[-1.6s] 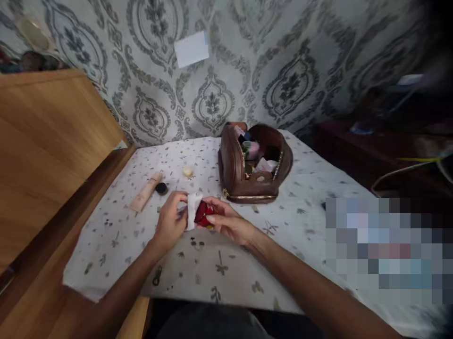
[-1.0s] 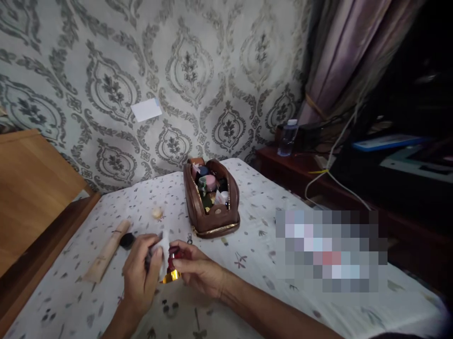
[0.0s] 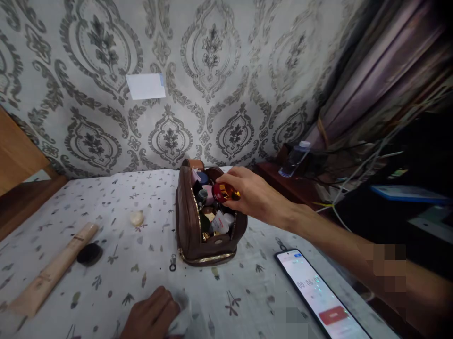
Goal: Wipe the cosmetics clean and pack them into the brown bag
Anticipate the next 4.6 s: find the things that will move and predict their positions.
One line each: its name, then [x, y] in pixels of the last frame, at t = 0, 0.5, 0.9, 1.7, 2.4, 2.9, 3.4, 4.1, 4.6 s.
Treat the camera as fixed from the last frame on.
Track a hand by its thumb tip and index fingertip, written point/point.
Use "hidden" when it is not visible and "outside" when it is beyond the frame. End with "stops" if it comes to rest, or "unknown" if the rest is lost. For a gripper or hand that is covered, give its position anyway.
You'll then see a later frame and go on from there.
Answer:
red jar with gold lid: [224, 192] [218, 190] [211, 197] [208, 206] stops
small black jar: [89, 254] [89, 254] [89, 254] [89, 254] [89, 254] hidden hidden hidden [148, 290]
white wipe: [180, 309] [179, 312] [180, 309] [176, 309] [169, 291] [94, 241] [128, 271] [160, 304] [149, 282]
left hand: [175, 330]/[177, 307] [173, 326]/[176, 302] [174, 320]/[177, 302] [170, 314]/[174, 297] [170, 289]/[178, 281] [95, 250]/[103, 237] [131, 275]/[134, 261] [161, 293]/[163, 288] [149, 271]/[154, 260]
right hand: [226, 197]/[218, 188] [217, 204]/[213, 193] [209, 210]/[206, 194] [218, 203]/[217, 209] unknown

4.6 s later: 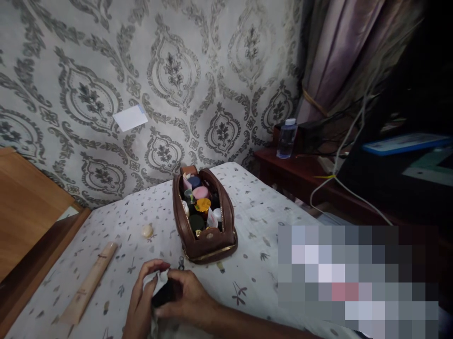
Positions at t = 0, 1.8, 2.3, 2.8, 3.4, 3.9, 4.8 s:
small black jar: [164, 294] [166, 282] [163, 283] [168, 282] [170, 279] [169, 286] [165, 275]
white wipe: [159, 283] hidden [158, 299] [157, 294] [159, 291] [159, 299] [160, 311]
right hand: [153, 323]/[157, 293] [167, 286]/[171, 274] [159, 298]/[169, 274] [165, 298]/[168, 273] [167, 295]/[168, 270] [160, 301]/[158, 273] [167, 294]/[162, 267]

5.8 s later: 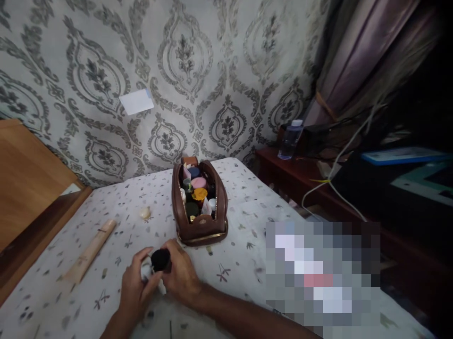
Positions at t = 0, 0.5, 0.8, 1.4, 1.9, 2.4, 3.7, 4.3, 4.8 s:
small black jar: [160, 260] [152, 261] [198, 193] [191, 204] [191, 204] [190, 205] [191, 209] stops
small cream-colored jar: [145, 213] [145, 213] [145, 213] [145, 213] [145, 213] [145, 213] [148, 220] [162, 266] [154, 270]
white wipe: [149, 272] [145, 284] [152, 276] [155, 274] [155, 274] [155, 274] [144, 216] [157, 264] [140, 289]
left hand: [155, 262]/[149, 248] [144, 249]/[149, 250] [152, 252]/[155, 253] [157, 249]/[157, 252] [157, 250]/[158, 253] [156, 251]/[158, 253] [150, 213]/[148, 215] [158, 249]/[155, 262] [152, 242]/[157, 250]
right hand: [160, 270]/[158, 255] [141, 281]/[147, 250] [193, 202]/[191, 185] [195, 211]/[195, 202] [202, 204]/[189, 199] [200, 204]/[189, 200] [165, 273]/[162, 268] [157, 265]/[156, 268] [146, 290]/[154, 266]

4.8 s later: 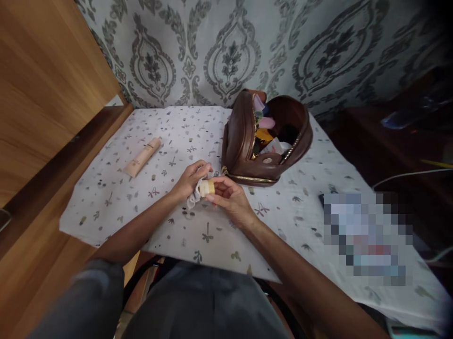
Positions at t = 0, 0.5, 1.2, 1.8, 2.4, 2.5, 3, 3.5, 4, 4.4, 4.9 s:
small cream-colored jar: [207, 187] [215, 183] [226, 177] [220, 180] [218, 180] [218, 179] hidden hidden hidden hidden [282, 142]
white wipe: [195, 196] [213, 197] [216, 192] [214, 188] stops
left hand: [213, 163]/[210, 173] [222, 178]/[224, 177] [226, 186]/[225, 164] [221, 190]/[210, 182] [220, 190]/[216, 174] [220, 190]/[217, 174] [215, 185]/[216, 179] [211, 179]/[215, 184] [212, 176]/[212, 180] [215, 176]/[213, 183] [216, 170]/[209, 181]
right hand: [206, 197]/[209, 183] [203, 197]/[209, 186] [223, 179]/[225, 180] [225, 178]/[222, 183] [219, 185]/[224, 179] [222, 181]/[224, 178] [221, 182]/[217, 180] [219, 187]/[216, 181] [215, 192]/[218, 183] [218, 199]/[218, 180] [285, 149]/[288, 133]

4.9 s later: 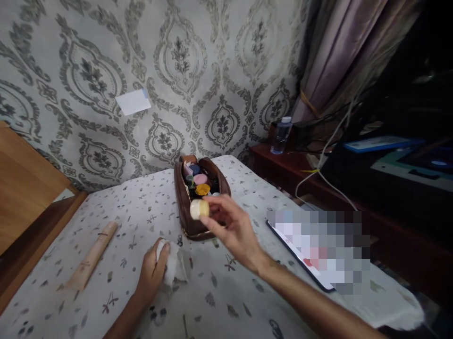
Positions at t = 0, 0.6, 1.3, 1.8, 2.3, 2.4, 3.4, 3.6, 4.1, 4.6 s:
small cream-colored jar: [199, 209] [197, 191] [196, 193] [199, 195] [202, 201] [203, 201] [201, 199] [201, 198] [202, 200] [194, 190]
white wipe: [171, 264] [174, 264] [176, 266] [177, 265] [179, 268] [179, 268] [179, 263] [179, 263] [179, 264] [179, 266]
left hand: [169, 243]/[168, 256] [175, 246]/[173, 257] [178, 248]/[175, 258] [179, 247]/[176, 257] [180, 254]/[182, 256] [179, 254]/[182, 256] [180, 254]/[181, 257] [180, 254]/[181, 258] [180, 256]/[182, 256] [179, 256]/[182, 254]
right hand: [201, 216]/[199, 201] [200, 196]/[198, 196] [199, 199]/[196, 192] [202, 201]/[197, 194] [207, 203]/[208, 201] [207, 202]/[208, 201] [202, 207]/[194, 202] [202, 205]/[201, 205] [205, 205]/[186, 201] [200, 196]/[196, 200]

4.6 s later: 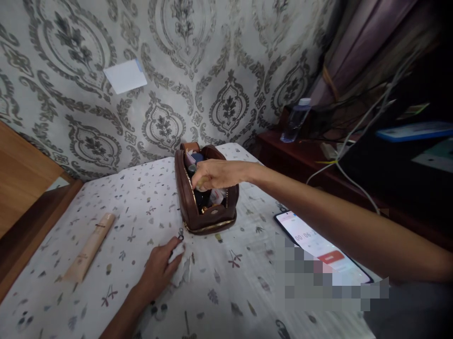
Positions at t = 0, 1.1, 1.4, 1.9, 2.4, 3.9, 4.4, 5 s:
white wipe: [180, 262] [182, 263] [182, 263] [182, 263] [182, 262] [197, 187] [197, 187] [178, 176]
left hand: [181, 251]/[184, 249] [181, 251]/[184, 249] [181, 251]/[183, 249] [182, 251]/[183, 253] [181, 251]/[184, 249] [202, 180]/[195, 181] [201, 182]/[195, 183] [191, 162]/[179, 171]
right hand: [204, 190]/[199, 195] [206, 194]/[195, 190] [202, 206]/[191, 199] [204, 207]/[193, 191] [209, 205]/[196, 191] [210, 185]/[202, 180] [209, 184]/[200, 176] [215, 175]/[214, 181]

